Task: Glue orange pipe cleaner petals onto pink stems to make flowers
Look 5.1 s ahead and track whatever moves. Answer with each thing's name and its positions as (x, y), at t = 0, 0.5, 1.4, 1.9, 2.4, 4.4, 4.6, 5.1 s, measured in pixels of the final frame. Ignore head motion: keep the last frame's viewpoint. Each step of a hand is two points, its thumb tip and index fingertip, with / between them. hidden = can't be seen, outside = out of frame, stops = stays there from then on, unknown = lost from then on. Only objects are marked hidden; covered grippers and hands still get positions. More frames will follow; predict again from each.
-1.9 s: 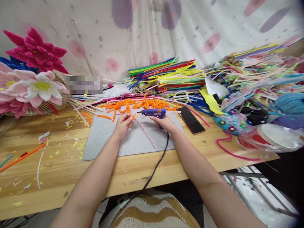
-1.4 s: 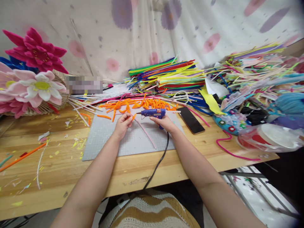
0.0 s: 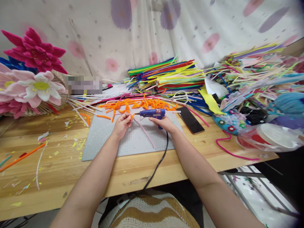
blue hot glue gun: (154, 114) (153, 116) (153, 116) (153, 114) (153, 114) (164, 119) stops
orange pipe cleaner petal: (132, 118) (131, 118) (131, 117) (131, 118) (131, 117) (122, 114) (120, 114) (115, 117)
left hand: (132, 117)/(131, 117) (132, 117)/(131, 117) (132, 117)/(131, 117) (131, 117)/(131, 117) (132, 117)/(131, 116) (124, 115)/(121, 113) (122, 114)/(119, 113) (115, 116)/(113, 117)
right hand: (149, 119)/(152, 120) (148, 121)/(152, 122) (148, 121)/(152, 121) (148, 119)/(151, 120) (148, 119)/(150, 119) (163, 127)/(165, 120) (173, 134)/(178, 129) (130, 114)/(132, 115)

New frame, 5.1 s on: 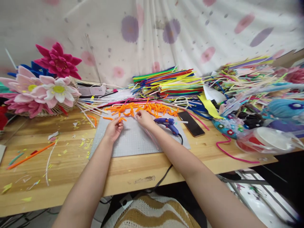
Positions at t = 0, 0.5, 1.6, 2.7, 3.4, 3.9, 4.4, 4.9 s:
pink stem with orange petals: (144, 129) (147, 131) (142, 141) (144, 142) (144, 142) (139, 141) (125, 142) (125, 125)
orange pipe cleaner petal: (122, 118) (121, 119) (125, 114) (126, 116) (127, 116) (125, 112) (128, 111) (130, 114)
left hand: (121, 118)/(120, 119) (123, 118)/(122, 119) (129, 116)/(127, 115) (130, 118)/(127, 117) (134, 119)/(135, 121) (133, 114)/(133, 115) (134, 117)/(133, 120) (131, 118)/(131, 122)
right hand: (135, 116)/(136, 118) (133, 113)/(135, 114) (133, 120)/(133, 120) (130, 120)/(131, 123) (131, 121)/(131, 121) (134, 117)/(133, 122) (136, 119)/(139, 114) (136, 120)/(135, 118)

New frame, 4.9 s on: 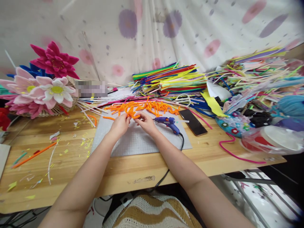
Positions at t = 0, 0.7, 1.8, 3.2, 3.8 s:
pink stem with orange petals: (124, 125) (115, 138) (103, 138) (117, 142) (124, 127)

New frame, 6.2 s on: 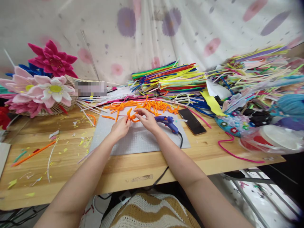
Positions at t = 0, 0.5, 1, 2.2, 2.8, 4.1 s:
pink stem with orange petals: (102, 144) (96, 143) (97, 143) (99, 142) (113, 143) (137, 144)
left hand: (130, 120)/(129, 123) (129, 122)/(130, 127) (130, 121)/(130, 125) (128, 120)/(127, 123) (129, 119)/(129, 122) (133, 115)/(134, 117)
right hand: (135, 115)/(133, 110) (133, 120)/(130, 121) (133, 122)/(132, 112) (134, 117)/(136, 120) (138, 113)/(138, 111) (130, 119)/(132, 122)

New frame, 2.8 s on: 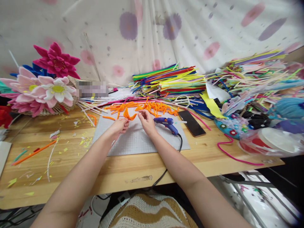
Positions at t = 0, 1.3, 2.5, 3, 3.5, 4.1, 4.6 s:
pink stem with orange petals: (114, 143) (137, 144) (144, 139) (144, 138) (145, 139) (131, 134) (113, 138)
left hand: (130, 120)/(129, 122) (133, 116)/(134, 118) (133, 115)/(135, 117) (133, 116)/(132, 117) (132, 117)/(134, 117) (116, 111)/(120, 110) (117, 112)/(117, 111)
right hand: (139, 114)/(138, 112) (131, 120)/(133, 123) (134, 118)/(133, 123) (134, 119)/(135, 123) (134, 119)/(135, 124) (137, 121)/(137, 125) (137, 122)/(138, 125)

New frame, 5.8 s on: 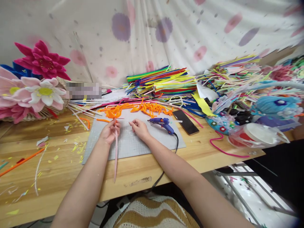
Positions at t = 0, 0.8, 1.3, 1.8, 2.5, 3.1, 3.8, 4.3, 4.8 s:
blue hot glue gun: (161, 122) (161, 122) (161, 122) (161, 122) (161, 122) (161, 122) (162, 122) (157, 114) (148, 122)
pink stem with orange petals: (116, 148) (118, 147) (123, 143) (124, 143) (127, 144) (126, 149) (128, 147) stops
orange pipe cleaner petal: hidden hidden hidden hidden (170, 101) (125, 126) (118, 127) stops
left hand: (115, 119)/(116, 119) (118, 119)/(122, 119) (120, 117)/(123, 118) (120, 117)/(126, 117) (120, 119)/(121, 124) (125, 124)/(127, 125) (125, 126)/(123, 124) stops
right hand: (130, 122)/(131, 126) (130, 124)/(128, 125) (125, 122)/(126, 123) (168, 108)/(168, 107) (172, 102)/(171, 101) (128, 124)/(126, 124) (168, 131)/(169, 128) (152, 119)/(150, 120) (143, 128)/(146, 129)

